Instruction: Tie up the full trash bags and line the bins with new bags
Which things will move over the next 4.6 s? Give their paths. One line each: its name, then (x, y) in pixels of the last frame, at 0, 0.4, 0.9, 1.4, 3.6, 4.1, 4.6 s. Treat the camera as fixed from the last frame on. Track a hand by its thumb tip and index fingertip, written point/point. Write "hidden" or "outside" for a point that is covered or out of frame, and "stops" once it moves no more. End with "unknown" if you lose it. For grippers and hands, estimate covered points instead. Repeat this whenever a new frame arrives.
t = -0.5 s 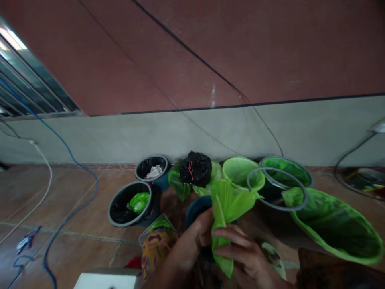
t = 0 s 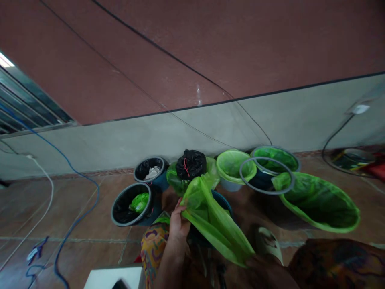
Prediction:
green plastic trash bag: (214, 221) (203, 233) (208, 240) (212, 231) (200, 222) (210, 224) (213, 226)
left hand: (187, 208)/(185, 197) (188, 228)/(190, 208) (185, 217)/(186, 219) (180, 221)/(176, 218) (193, 190)/(195, 191) (190, 196)/(193, 194) (197, 203)/(199, 205)
right hand: (249, 272)/(245, 272) (218, 204)/(215, 211) (226, 218)/(222, 218) (252, 212)/(247, 209) (205, 208)/(209, 200) (220, 201)/(222, 203) (227, 202)/(227, 204)

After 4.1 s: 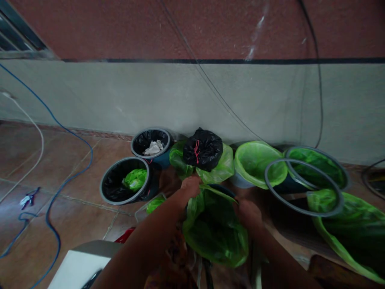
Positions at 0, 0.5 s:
left hand: (197, 188)/(200, 185) (203, 198)/(205, 200)

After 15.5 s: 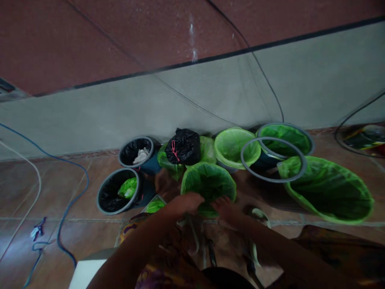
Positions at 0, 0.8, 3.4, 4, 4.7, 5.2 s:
right hand: (218, 216)/(211, 207) (200, 209)/(197, 211) (192, 200)/(190, 202) unknown

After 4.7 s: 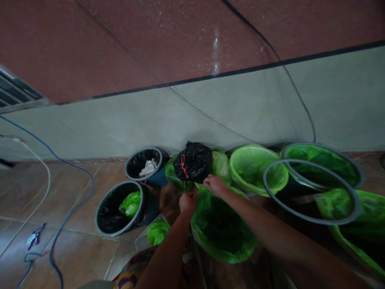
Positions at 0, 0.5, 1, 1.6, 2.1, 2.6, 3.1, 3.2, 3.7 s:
left hand: (195, 195)/(196, 198) (192, 203)/(193, 203) (204, 194)/(199, 187) (213, 177)/(212, 183) (215, 188)/(214, 187) (216, 190)/(217, 181) (234, 189)/(238, 189) (230, 191)/(237, 190) (229, 189)/(233, 191)
right hand: (205, 184)/(204, 186) (210, 190)/(208, 191) (248, 188)/(245, 186) (240, 185)/(236, 186) (231, 192)/(227, 190) (257, 196)/(255, 194) (252, 210)/(253, 205) (251, 213)/(251, 207) (253, 215)/(246, 217)

